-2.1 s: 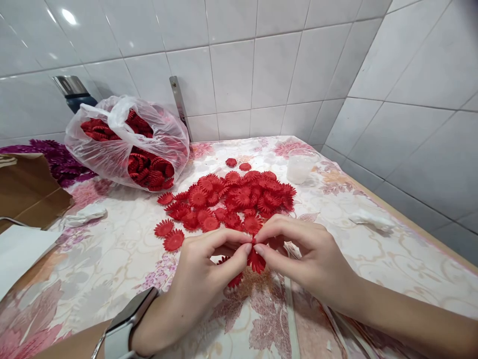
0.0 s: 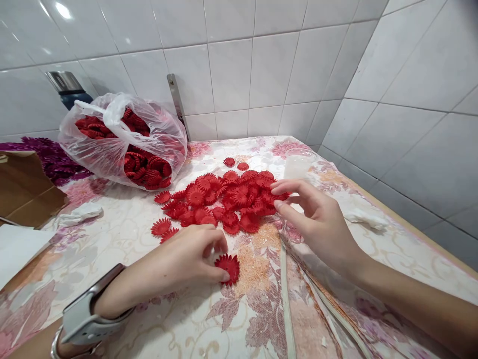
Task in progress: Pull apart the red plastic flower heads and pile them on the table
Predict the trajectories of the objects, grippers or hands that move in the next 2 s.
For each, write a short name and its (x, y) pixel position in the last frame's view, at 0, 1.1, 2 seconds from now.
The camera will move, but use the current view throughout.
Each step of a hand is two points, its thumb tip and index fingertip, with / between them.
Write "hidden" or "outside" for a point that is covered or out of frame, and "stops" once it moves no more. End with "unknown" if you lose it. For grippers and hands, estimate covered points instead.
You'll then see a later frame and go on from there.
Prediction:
dark red spiky plastic flower head: (227, 269) (253, 239) (251, 234)
left hand: (230, 265)/(226, 260) (244, 233)/(247, 227) (249, 244)/(252, 237)
right hand: (275, 203)/(273, 200) (255, 227)/(262, 241) (255, 242)/(258, 242)

